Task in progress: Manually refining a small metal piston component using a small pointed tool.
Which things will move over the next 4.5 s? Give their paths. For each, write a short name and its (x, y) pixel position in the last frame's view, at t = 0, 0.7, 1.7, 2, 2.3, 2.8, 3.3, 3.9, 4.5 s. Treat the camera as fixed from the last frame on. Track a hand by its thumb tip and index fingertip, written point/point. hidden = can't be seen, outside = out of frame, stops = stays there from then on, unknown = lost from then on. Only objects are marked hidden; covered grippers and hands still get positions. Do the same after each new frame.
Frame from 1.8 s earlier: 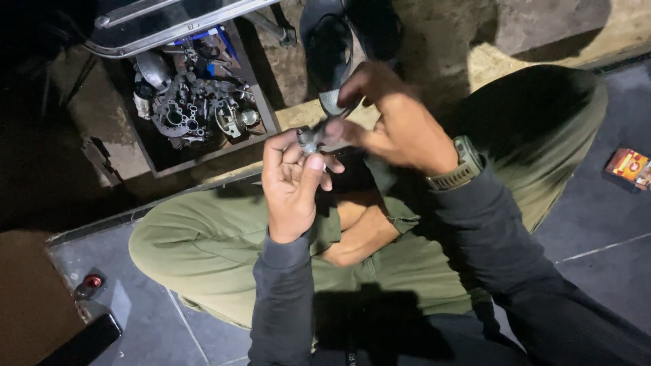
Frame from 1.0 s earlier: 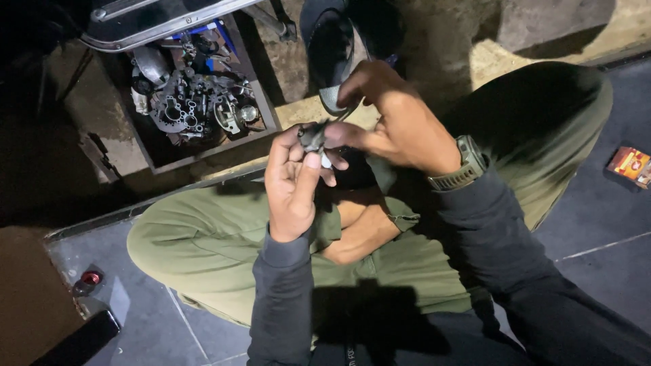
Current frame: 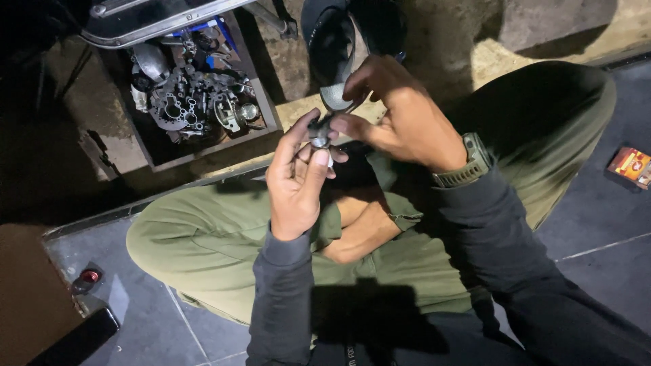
left hand: (325, 157)/(312, 115) (325, 156)/(316, 114) (329, 157)/(318, 114) (329, 157)/(313, 114) (328, 158)/(310, 128) stops
right hand: (341, 125)/(349, 94) (332, 135)/(344, 103) (331, 137)/(343, 103) (332, 137)/(341, 105) (332, 137)/(339, 106) (338, 131)/(345, 97) (333, 132)/(343, 95) stops

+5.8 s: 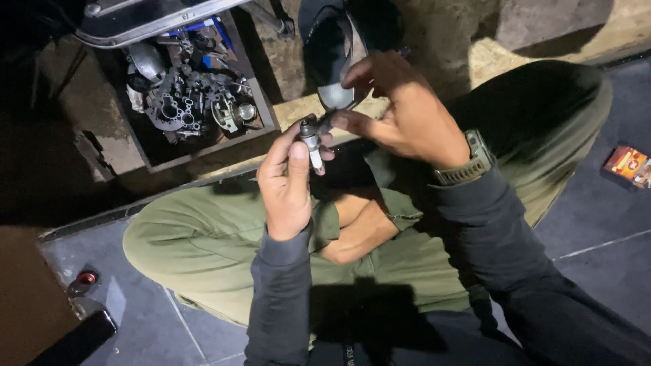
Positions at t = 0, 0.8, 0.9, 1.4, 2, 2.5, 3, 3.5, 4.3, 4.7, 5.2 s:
small brush with blue handle: (359, 97) (351, 109) (349, 111) (353, 106) (354, 108) (354, 108) (353, 108) (350, 109) (357, 103) stops
left hand: (302, 148)/(306, 122) (299, 148)/(305, 123) (297, 149)/(302, 123) (297, 149)/(300, 122) (300, 148)/(308, 123) (299, 150)/(307, 123) (306, 154)/(304, 120) (303, 150)/(296, 117) (296, 152)/(290, 120) stops
right hand: (339, 122)/(346, 85) (328, 147)/(335, 100) (325, 149)/(333, 101) (333, 143)/(340, 93) (332, 146)/(337, 101) (333, 144)/(339, 96) (329, 146)/(336, 99) (330, 147)/(335, 99) (336, 135)/(344, 89) (336, 139)/(344, 87) (329, 131)/(341, 84)

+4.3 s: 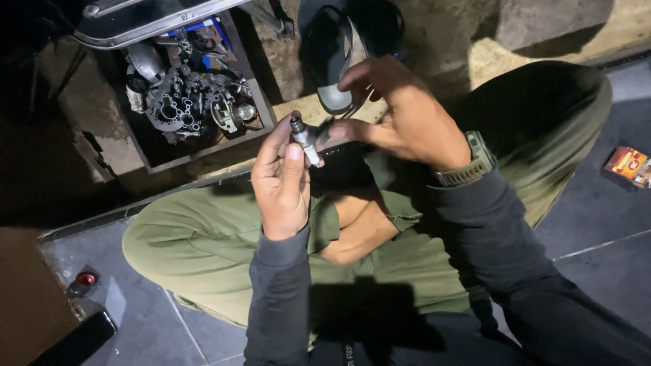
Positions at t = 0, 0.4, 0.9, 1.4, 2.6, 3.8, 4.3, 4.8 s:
spark plug: (304, 138) (303, 137) (303, 138) (304, 143) (305, 157) (307, 152) (305, 149) (301, 149)
small brush with blue handle: (357, 103) (356, 103) (357, 99) (356, 103) (367, 84) (348, 99) (348, 110) (352, 93)
left hand: (296, 152)/(290, 120) (295, 150)/(289, 119) (294, 149)/(290, 118) (297, 153)/(294, 120) (288, 151)/(290, 135) (286, 147)/(289, 128) stops
right hand: (336, 135)/(344, 89) (336, 139)/(345, 87) (329, 131)/(341, 84) (333, 144)/(342, 92) (333, 131)/(358, 98) (319, 146)/(340, 111) (327, 150)/(340, 113) (320, 133)/(349, 101)

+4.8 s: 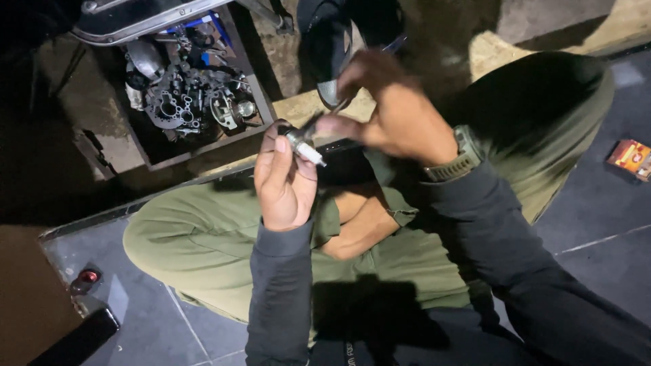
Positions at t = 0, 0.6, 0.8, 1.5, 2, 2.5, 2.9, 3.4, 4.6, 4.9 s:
spark plug: (300, 145) (303, 146) (303, 144) (305, 140) (303, 140) (302, 139) (302, 142) (302, 144) (318, 143) (315, 143)
small brush with blue handle: (351, 89) (347, 99) (344, 110) (343, 105) (369, 72) (344, 101) (350, 93) (367, 80) (355, 105) (373, 86)
left hand: (282, 142)/(286, 123) (285, 145)/(288, 126) (286, 144)/(291, 124) (286, 140)/(294, 120) (283, 139)/(289, 118) (280, 138)/(289, 115) (284, 139)/(289, 117) (286, 141)/(292, 120) (301, 141)/(306, 123) (295, 141)/(305, 125)
right hand: (319, 129)/(348, 97) (318, 142)/(339, 109) (324, 155)/(336, 119) (314, 154)/(334, 119) (329, 112)/(357, 83) (313, 150)/(336, 117) (316, 140)/(339, 106) (330, 116)/(358, 84) (339, 137)/(349, 108) (337, 136)/(366, 110)

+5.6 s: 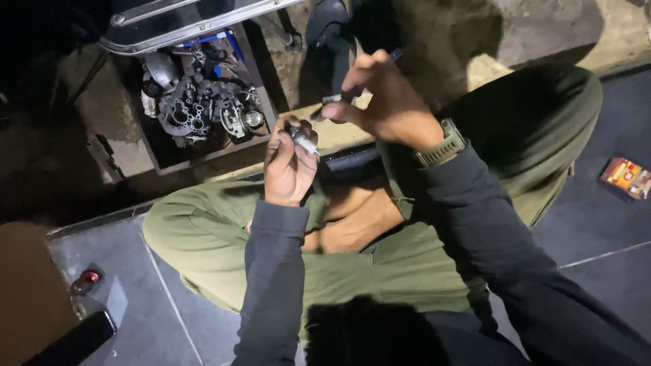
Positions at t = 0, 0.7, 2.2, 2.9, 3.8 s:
spark plug: (302, 139) (304, 140) (303, 132) (307, 129) (306, 125)
small brush with blue handle: (355, 88) (343, 105) (353, 82) (346, 89) (349, 85)
left hand: (284, 136)/(295, 123) (286, 133)/(299, 124) (287, 132)/(293, 114) (291, 129)/(294, 105) (292, 125)/(295, 103)
right hand: (328, 116)/(348, 99) (326, 117)/(335, 113) (317, 110)/(344, 101) (315, 124)/(339, 107) (320, 118)/(343, 102)

